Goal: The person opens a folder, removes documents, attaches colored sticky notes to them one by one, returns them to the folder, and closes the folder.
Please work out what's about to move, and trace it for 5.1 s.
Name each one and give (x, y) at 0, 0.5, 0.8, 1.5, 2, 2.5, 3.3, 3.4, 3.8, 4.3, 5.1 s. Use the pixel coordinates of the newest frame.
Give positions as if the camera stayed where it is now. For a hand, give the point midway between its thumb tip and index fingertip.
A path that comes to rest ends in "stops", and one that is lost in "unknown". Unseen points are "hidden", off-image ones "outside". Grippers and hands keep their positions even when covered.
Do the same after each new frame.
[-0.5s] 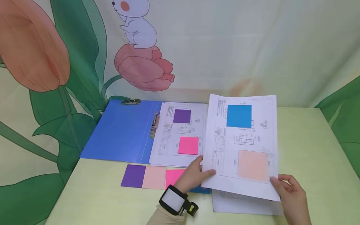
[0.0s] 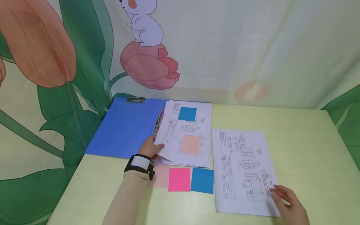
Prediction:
hot pink sticky note pad: (179, 179) (179, 179) (181, 179) (201, 212) (207, 207) (202, 199) (182, 173) stops
hot pink sticky note: hidden hidden hidden hidden (210, 197) (227, 184) (243, 183) (235, 181) (228, 184) (244, 146) (241, 146)
left hand: (160, 139) (170, 170) (175, 175) (194, 192) (195, 184) (188, 176) (173, 158) (180, 162) (210, 168) (219, 146) (220, 153)
right hand: (256, 180) (244, 200) (244, 200) (192, 188) (203, 190) (222, 177) (234, 180) (230, 181) (220, 172) (239, 139) (236, 141)

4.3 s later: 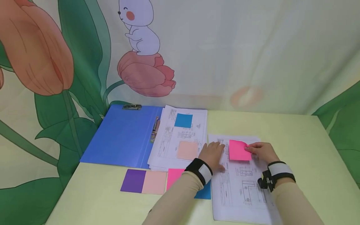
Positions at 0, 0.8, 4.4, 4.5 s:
purple sticky note pad: (133, 181) (133, 181) (190, 203) (197, 205)
left hand: (216, 152) (216, 158) (179, 178) (191, 180)
right hand: (235, 144) (232, 146) (196, 204) (194, 203)

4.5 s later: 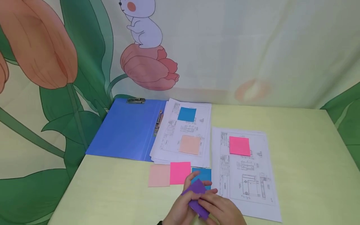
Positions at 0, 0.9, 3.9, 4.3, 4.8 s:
purple sticky note pad: (198, 199) (209, 197) (137, 173) stops
purple sticky note: hidden hidden (251, 200) (258, 186) (257, 187)
left hand: (193, 174) (204, 182) (231, 186) (231, 186) (232, 188)
right hand: (195, 197) (209, 194) unknown

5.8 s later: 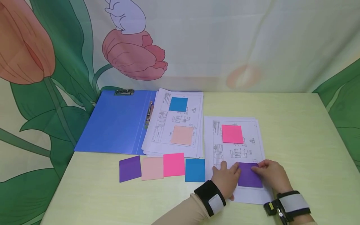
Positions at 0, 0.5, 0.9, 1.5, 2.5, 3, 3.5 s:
white technical drawing sheet: (236, 157) (236, 157) (236, 158) (242, 139) (174, 121) stops
peach sticky note pad: (152, 168) (152, 168) (152, 168) (152, 168) (152, 168) (153, 173) (166, 190)
hot pink sticky note: (232, 134) (232, 134) (232, 134) (239, 112) (175, 102) stops
purple sticky note: (249, 175) (249, 174) (249, 174) (254, 161) (180, 132) stops
left hand: (226, 176) (227, 177) (225, 175) (205, 152) unknown
right hand: (244, 161) (252, 156) (257, 166) (252, 165) (236, 180) (228, 178) (187, 183)

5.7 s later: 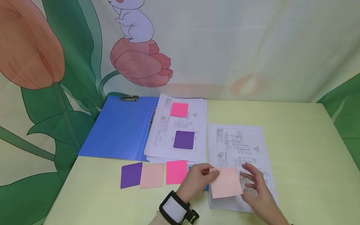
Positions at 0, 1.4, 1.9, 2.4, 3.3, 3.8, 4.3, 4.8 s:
peach sticky note: (226, 182) (236, 142) stops
left hand: (212, 166) (217, 147) (217, 149) (217, 148) (216, 148) (217, 148) (180, 156) (169, 173)
right hand: (228, 168) (232, 133) (232, 134) (232, 135) (229, 130) (235, 140) (234, 136) (235, 177)

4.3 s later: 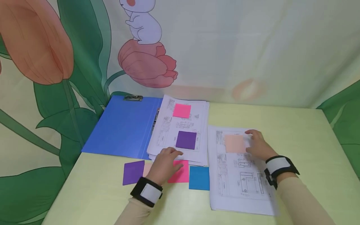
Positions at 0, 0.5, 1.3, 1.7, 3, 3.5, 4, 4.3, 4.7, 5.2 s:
hot pink sticky note pad: (180, 172) (179, 175) (205, 197) (207, 198) (177, 178) stops
hot pink sticky note: hidden hidden hidden (215, 192) (233, 205) (246, 193) (256, 183) stops
left hand: (182, 156) (170, 172) (198, 186) (199, 179) (219, 189) (231, 179) (230, 183) stops
right hand: (235, 138) (235, 178) (200, 189) (205, 185) unknown

